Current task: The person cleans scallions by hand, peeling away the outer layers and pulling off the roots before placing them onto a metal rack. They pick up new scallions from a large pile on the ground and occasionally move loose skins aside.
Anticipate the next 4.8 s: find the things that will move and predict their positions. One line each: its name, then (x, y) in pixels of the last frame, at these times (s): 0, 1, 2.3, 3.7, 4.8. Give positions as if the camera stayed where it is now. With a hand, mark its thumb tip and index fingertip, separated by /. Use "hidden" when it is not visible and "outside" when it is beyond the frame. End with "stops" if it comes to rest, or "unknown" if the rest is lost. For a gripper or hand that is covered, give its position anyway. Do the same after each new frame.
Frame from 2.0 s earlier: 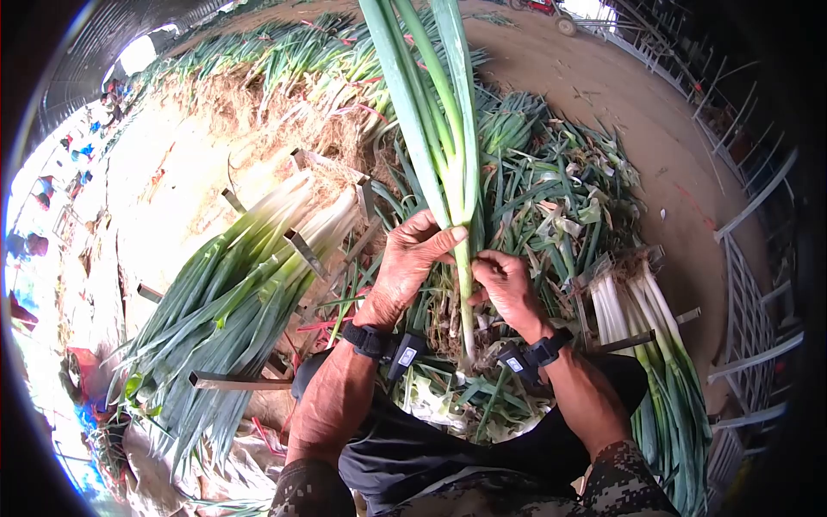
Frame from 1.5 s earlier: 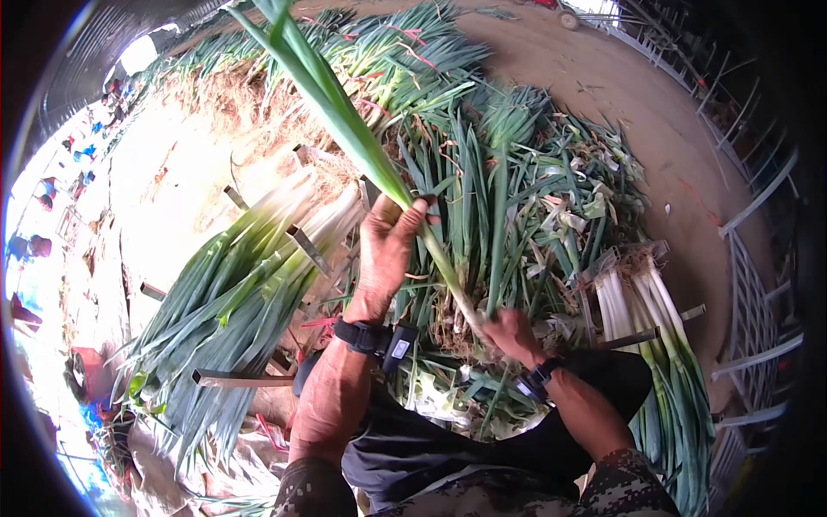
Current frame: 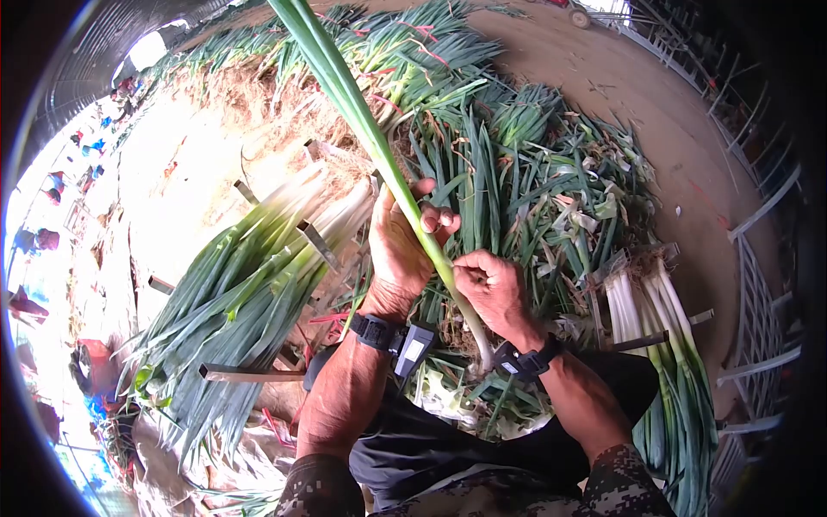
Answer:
long scallion with slender white stalk: (394, 181) (311, 193) (273, 209) (366, 186) (373, 189)
left hand: (384, 186)/(432, 184) (289, 182)/(330, 154) (248, 208)/(270, 197) (336, 185)/(360, 165) (339, 186)/(368, 163)
right hand: (456, 276)/(458, 262) (502, 352)/(504, 347) (462, 342)/(468, 307) (467, 289)/(470, 282) (462, 281)/(460, 277)

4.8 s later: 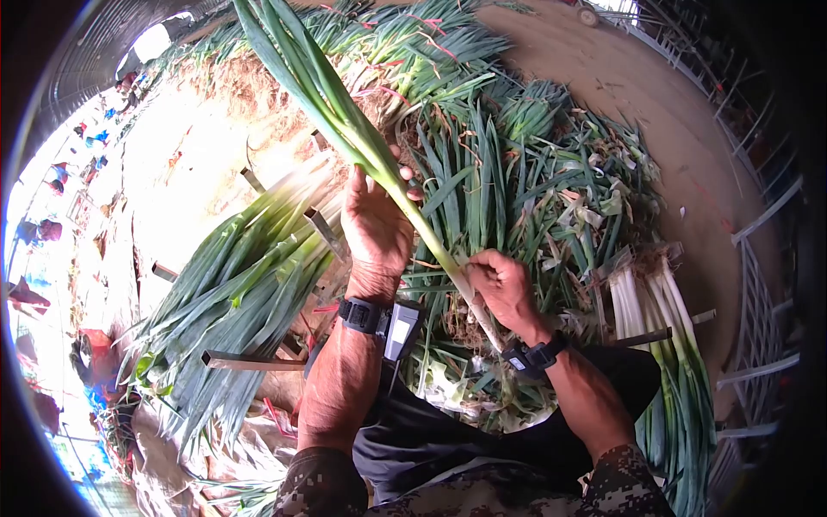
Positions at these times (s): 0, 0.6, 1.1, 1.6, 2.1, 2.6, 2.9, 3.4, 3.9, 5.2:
long scallion with slender white stalk: (385, 174) (342, 175) (348, 168) (347, 170) (319, 176) (328, 179) (355, 170) (198, 258) (194, 497) hidden
left hand: (351, 170)/(381, 148) (309, 172)/(331, 149) (330, 170)/(346, 158) (332, 168)/(347, 162) (301, 177)/(317, 169) (300, 176)/(319, 153) (352, 164)/(368, 151) (212, 259)/(215, 245) (199, 493)/(199, 489) (486, 311)/(488, 303)
right hand: (470, 269)/(469, 266) (527, 346)/(529, 339) (458, 302)/(464, 294) (458, 305)/(465, 300) (496, 334)/(504, 329) (483, 340)/(486, 335) (493, 333)/(496, 338) (495, 327)/(492, 323) (480, 354)/(476, 346) (615, 259)/(599, 255)

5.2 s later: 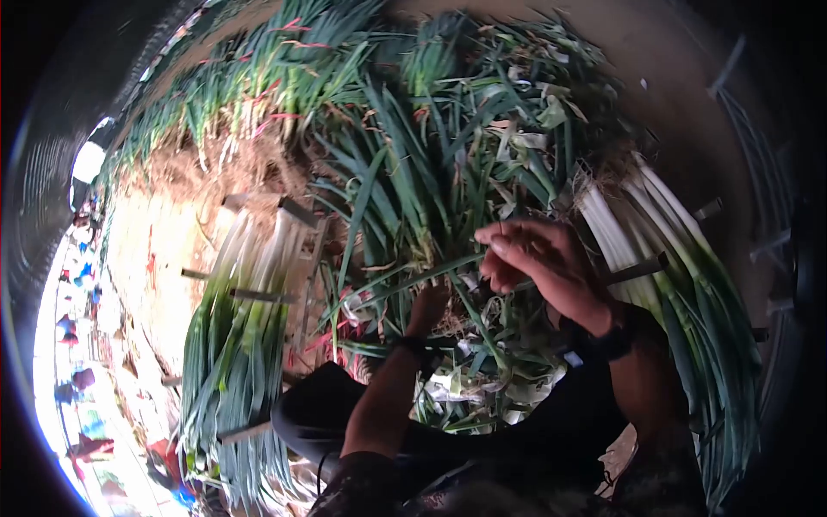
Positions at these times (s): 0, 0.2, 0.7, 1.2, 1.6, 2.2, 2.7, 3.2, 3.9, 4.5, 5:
scallion with curved stalk and bent leaf: hidden hidden hidden (435, 202) (474, 202) (351, 243) (364, 235) (401, 191) (350, 245) (290, 266) (297, 267)
left hand: (446, 296)/(447, 286) (457, 293)/(451, 286) (463, 292)/(454, 280) (426, 238)/(447, 234) (442, 323)/(455, 304) (333, 265)/(347, 259) (364, 263)/(365, 251) (430, 333)/(430, 335) (356, 258)/(365, 252) (290, 267)/(302, 262) (295, 277)/(313, 269)
right hand: (500, 241)/(481, 238) (536, 211)/(517, 215) (537, 209)/(517, 212) (535, 189)/(514, 193) (482, 190)/(461, 214) (405, 298)/(400, 290) (420, 251)/(415, 255) (433, 224)/(430, 227) (411, 269)/(404, 266) (453, 289)/(454, 301) (357, 318)/(348, 276)

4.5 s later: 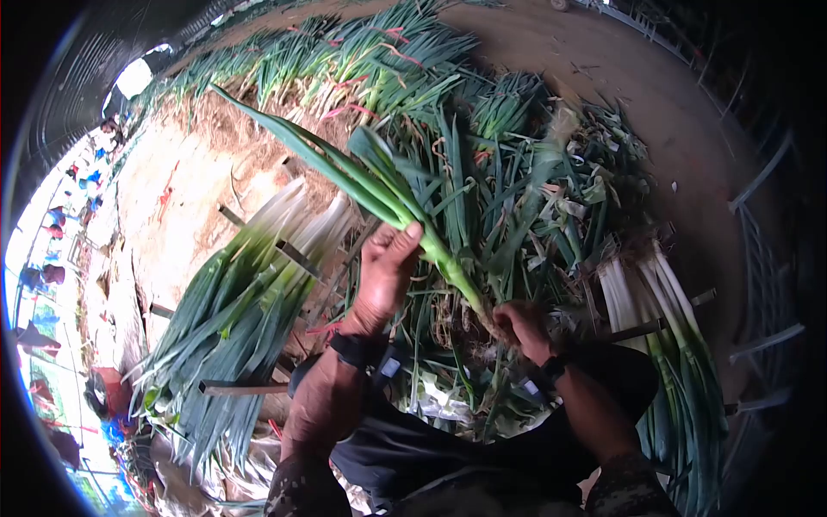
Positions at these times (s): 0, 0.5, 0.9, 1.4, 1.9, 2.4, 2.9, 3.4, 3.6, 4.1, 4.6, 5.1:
scallion with curved stalk and bent leaf: (413, 226) (420, 230) (405, 226) (414, 228) (407, 226) (396, 222) (426, 219) (422, 216) (420, 207) (408, 184) (390, 219) (390, 220)
left hand: (417, 227)/(424, 227) (421, 236)/(436, 236) (413, 229)/(423, 232) (421, 232)/(428, 230) (417, 227)/(424, 229) (399, 218)/(408, 222) (434, 260)/(445, 266) (434, 263)/(446, 261) (430, 253)/(441, 244) (463, 277)/(466, 262) (417, 230)/(422, 231) (390, 224)/(409, 224)
right hand: (498, 304)/(495, 315) (459, 289)/(455, 253) (465, 361)/(468, 355) (443, 292)/(453, 279) (447, 287)/(454, 273) (454, 329)/(458, 312) (464, 311)/(473, 303) (465, 306)/(468, 288) (469, 299)/(467, 280) (492, 272)/(466, 261) (467, 289)/(465, 281) (476, 303)/(475, 301)

